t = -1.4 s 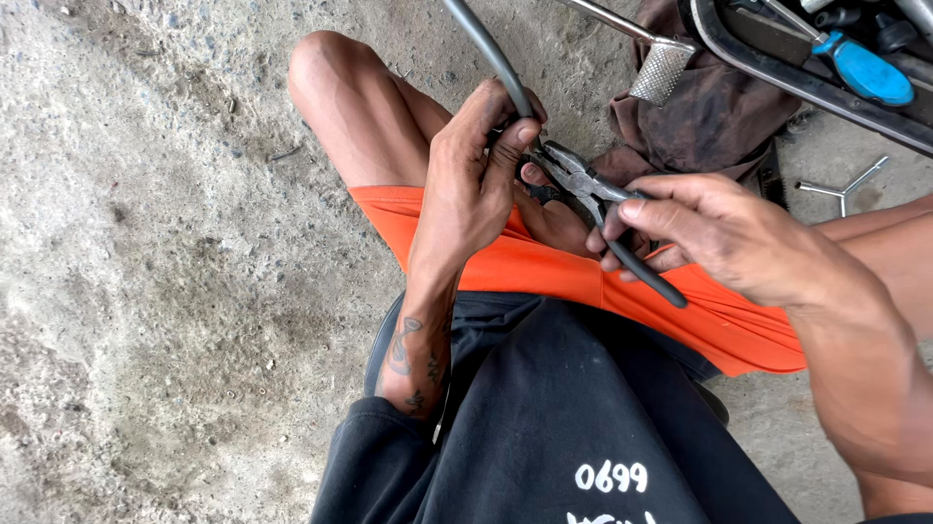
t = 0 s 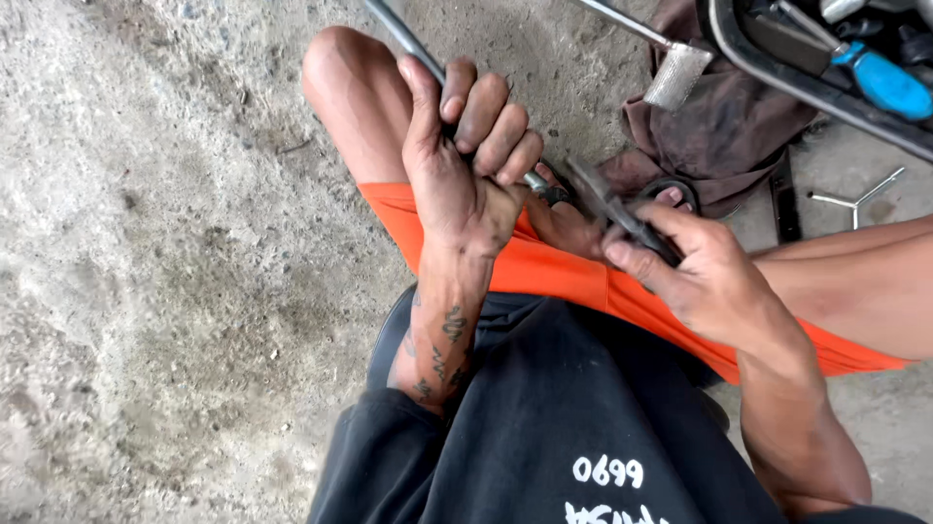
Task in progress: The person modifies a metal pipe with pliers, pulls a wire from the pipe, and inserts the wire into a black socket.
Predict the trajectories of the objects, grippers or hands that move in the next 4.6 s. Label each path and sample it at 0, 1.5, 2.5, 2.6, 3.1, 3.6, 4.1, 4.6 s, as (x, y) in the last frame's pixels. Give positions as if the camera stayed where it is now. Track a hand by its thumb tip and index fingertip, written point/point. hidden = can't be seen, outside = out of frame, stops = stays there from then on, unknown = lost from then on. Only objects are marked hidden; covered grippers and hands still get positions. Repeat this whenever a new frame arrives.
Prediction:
long gray tube-like cable: (413, 47) (428, 51) (458, 60) (342, 84) (475, 73) (470, 73) (442, 65) (454, 67)
black-handled pliers: (620, 214) (583, 225) (722, 179) (899, 175) (607, 245) (590, 243) (576, 248) (599, 284)
left hand: (407, 60)/(452, 120) (432, 77)/(486, 123) (499, 129)/(503, 127) (359, 140)/(416, 159) (519, 131)/(545, 128) (515, 139)/(543, 140) (458, 88)/(499, 127) (447, 84)/(479, 151)
right hand: (611, 248)/(608, 243) (590, 221)/(594, 256) (746, 214)/(724, 229) outside/(918, 196) (620, 262)/(574, 259) (614, 250)/(570, 268) (586, 251)/(586, 295) (627, 267)/(638, 312)

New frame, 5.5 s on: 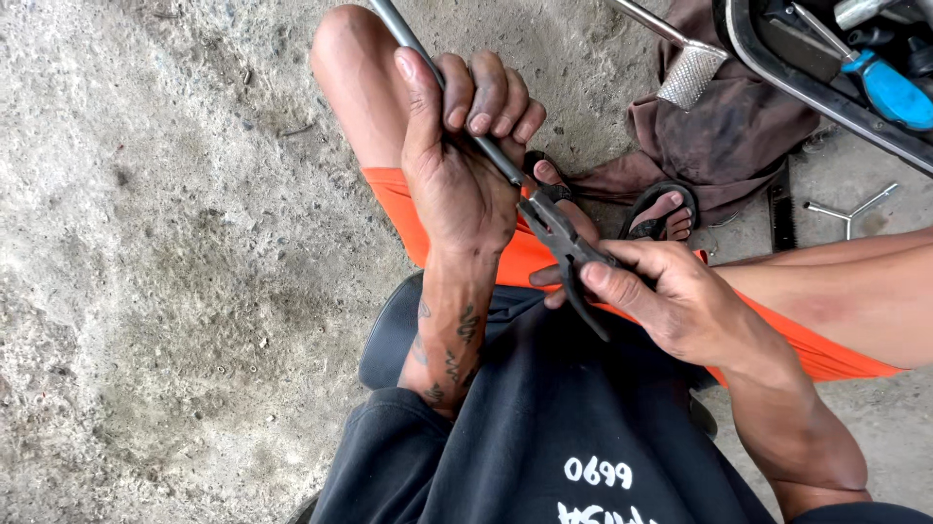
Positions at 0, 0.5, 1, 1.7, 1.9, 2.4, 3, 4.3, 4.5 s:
long gray tube-like cable: (408, 39) (426, 29) outside (373, 1) outside outside outside outside outside
black-handled pliers: (571, 252) (570, 237) (568, 222) (615, 225) (613, 225) (654, 113) (624, 113) (830, 19) (825, 18)
left hand: (407, 57)/(456, 128) (429, 54)/(478, 134) (402, 29)/(465, 89) (382, 32)/(442, 104) (401, 27)/(461, 92) (449, 16)/(494, 58) (525, 7)/(558, 69) outside outside
right hand: (584, 265)/(551, 289) (585, 248)/(567, 296) (566, 229)/(562, 287) (635, 247)/(574, 253) (615, 253)/(575, 242) (597, 175)/(602, 152) (596, 158)/(581, 135) (801, 56)/(855, 45) (801, 55)/(845, 53)

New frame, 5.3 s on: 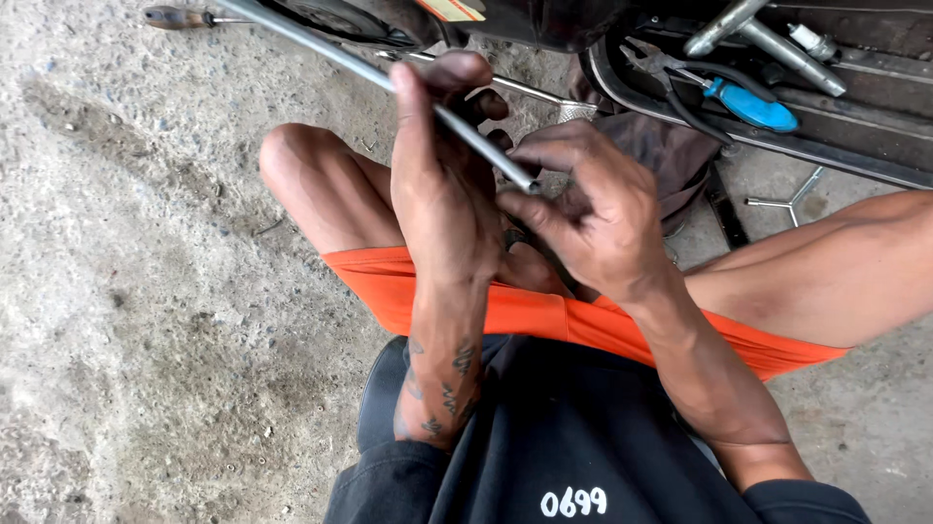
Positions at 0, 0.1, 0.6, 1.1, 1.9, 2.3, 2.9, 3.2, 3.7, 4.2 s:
long gray tube-like cable: (372, 74) (387, 79) (291, 83) (260, 102) (374, 79) (363, 93) (363, 67) (347, 59) (339, 65) (335, 77)
black elbow socket (spark plug cap): (777, 77) (777, 77) (777, 77) (777, 77) (777, 77) (777, 77) (797, 77) (795, 77) (744, 99) (599, 136)
black rubber sleeve: hidden hidden hidden hidden hidden hidden hidden hidden (670, 103) (535, 146)
left hand: (397, 79)/(469, 71) (427, 80)/(503, 87) (439, 175)/(479, 99) (411, 197)/(439, 134) (488, 129)/(479, 90) (492, 121)/(485, 102) (546, 130)/(547, 103) (546, 121)/(552, 96) (584, 143)/(555, 97) (511, 160)/(555, 115)
right hand: (505, 199)/(515, 158) (513, 175)/(526, 139) (454, 190)/(495, 155) (429, 192)/(448, 152) (523, 102)/(528, 95) (513, 98)/(513, 102) (770, 66)/(769, 73) (758, 60)/(770, 84) (732, 131)/(752, 80) (577, 173)/(572, 143)

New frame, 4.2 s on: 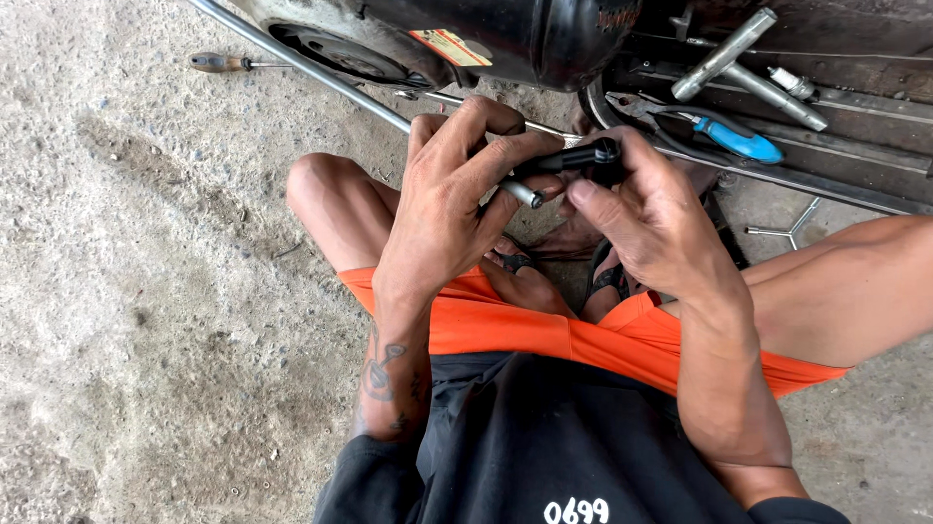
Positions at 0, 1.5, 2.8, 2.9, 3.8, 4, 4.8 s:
long gray tube-like cable: (372, 105) (363, 140) (368, 138) (354, 153) (344, 138) (306, 143) (298, 162)
black elbow socket (spark plug cap): (595, 156) (571, 193) (544, 216) (539, 228) (577, 217) (611, 189) (518, 207)
black rubber sleeve: (539, 164) (525, 209) hidden hidden hidden (472, 171) (488, 150)
left hand: (519, 175)/(555, 137) (517, 176)/(509, 190) (518, 165)/(516, 154) (515, 175)/(501, 180) (529, 183)/(491, 194) (511, 165)/(454, 159) (454, 163)/(459, 154)
right hand: (576, 188)/(572, 163) (538, 186)/(551, 205) (547, 167)/(535, 202) (536, 177)/(525, 224) (566, 223)/(576, 219) (622, 201)/(601, 201) (537, 199)/(531, 235)

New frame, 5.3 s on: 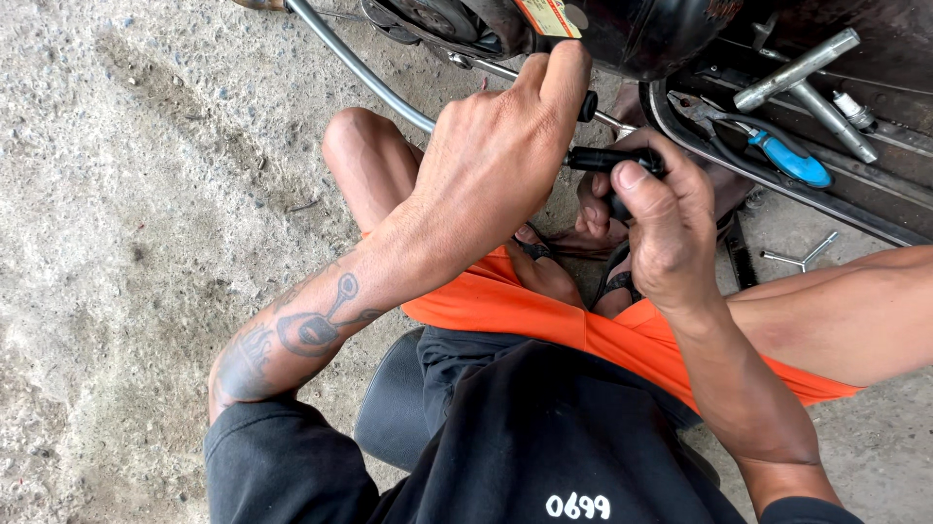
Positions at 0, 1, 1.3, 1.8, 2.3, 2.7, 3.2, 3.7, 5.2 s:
long gray tube-like cable: (388, 95) (379, 97) (368, 87) (363, 84) (365, 76) (359, 70) (368, 78) (386, 85) (386, 85)
black elbow socket (spark plug cap): (624, 162) (579, 168) (575, 160) (581, 164) (597, 177) (593, 185) (601, 188) (638, 161) (621, 187)
black rubber sleeve: (585, 106) (560, 102) (490, 84) (472, 129) (483, 188) (459, 205) (479, 203) (509, 209) (511, 227)
left hand: (540, 114)/(557, 100) (512, 162)/(538, 108) (460, 156)/(507, 97) (527, 163)/(487, 141) (521, 177)/(494, 179) (522, 201)/(478, 192) (530, 189)/(488, 185) (490, 194)/(545, 162) (545, 173)/(548, 166)
right hand: (619, 168)/(611, 173) (576, 175)/(585, 154) (567, 171)/(576, 145) (576, 183)/(554, 148) (598, 200)/(583, 186) (591, 213)/(573, 189) (592, 214)/(573, 181) (603, 175)/(620, 146) (590, 202)/(593, 169)

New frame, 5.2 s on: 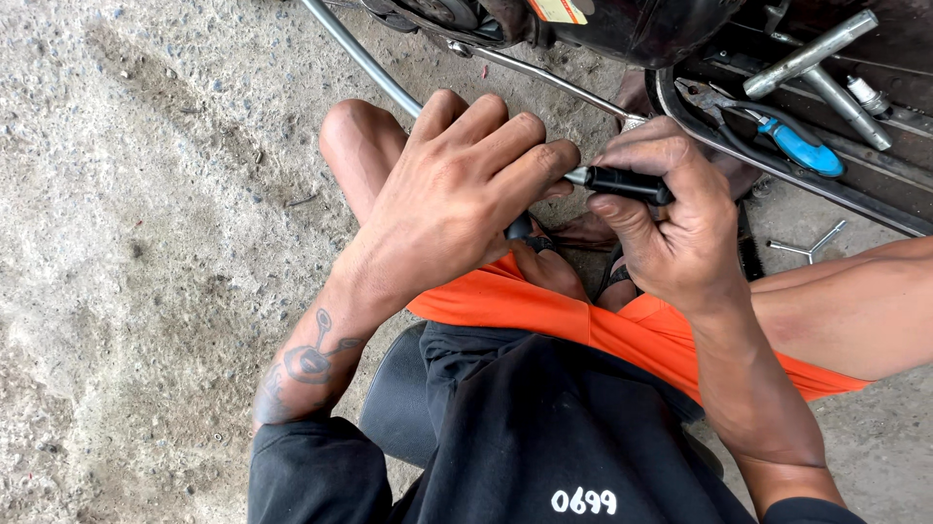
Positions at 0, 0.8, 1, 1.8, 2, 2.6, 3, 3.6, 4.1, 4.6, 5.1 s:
long gray tube-like cable: (385, 80) (407, 84) (418, 74) (408, 64) (409, 64) (453, 73) (445, 83) (444, 71) (512, 52) (514, 44) (514, 38)
black elbow socket (spark plug cap): (633, 185) (638, 160) (635, 162) (636, 176) (640, 171) (688, 153) (659, 178) (665, 146) (725, 132) (723, 143) (739, 74)
black rubber sleeve: (518, 227) (549, 215) (563, 222) (536, 226) (520, 235) (545, 217) (514, 215) (543, 196) (668, 152) (680, 123) hidden
left hand: (553, 171)/(556, 163) (572, 143)/(561, 155) (598, 145)/(595, 143) (588, 244)/(602, 134) (561, 172)/(620, 133) (604, 225)/(602, 164) (559, 175)/(570, 173) (595, 167)/(560, 167) (665, 111)/(675, 97) (673, 111)/(679, 86) (670, 97)/(691, 77)
right hand: (600, 200)/(602, 165) (612, 173)/(617, 174) (648, 182)/(612, 169) (637, 197)/(622, 179) (636, 189)/(614, 167) (656, 163)/(653, 159) (603, 181)/(630, 163) (626, 146)/(631, 136) (701, 145)/(697, 122) (684, 140)/(711, 126) (725, 83)/(753, 69)

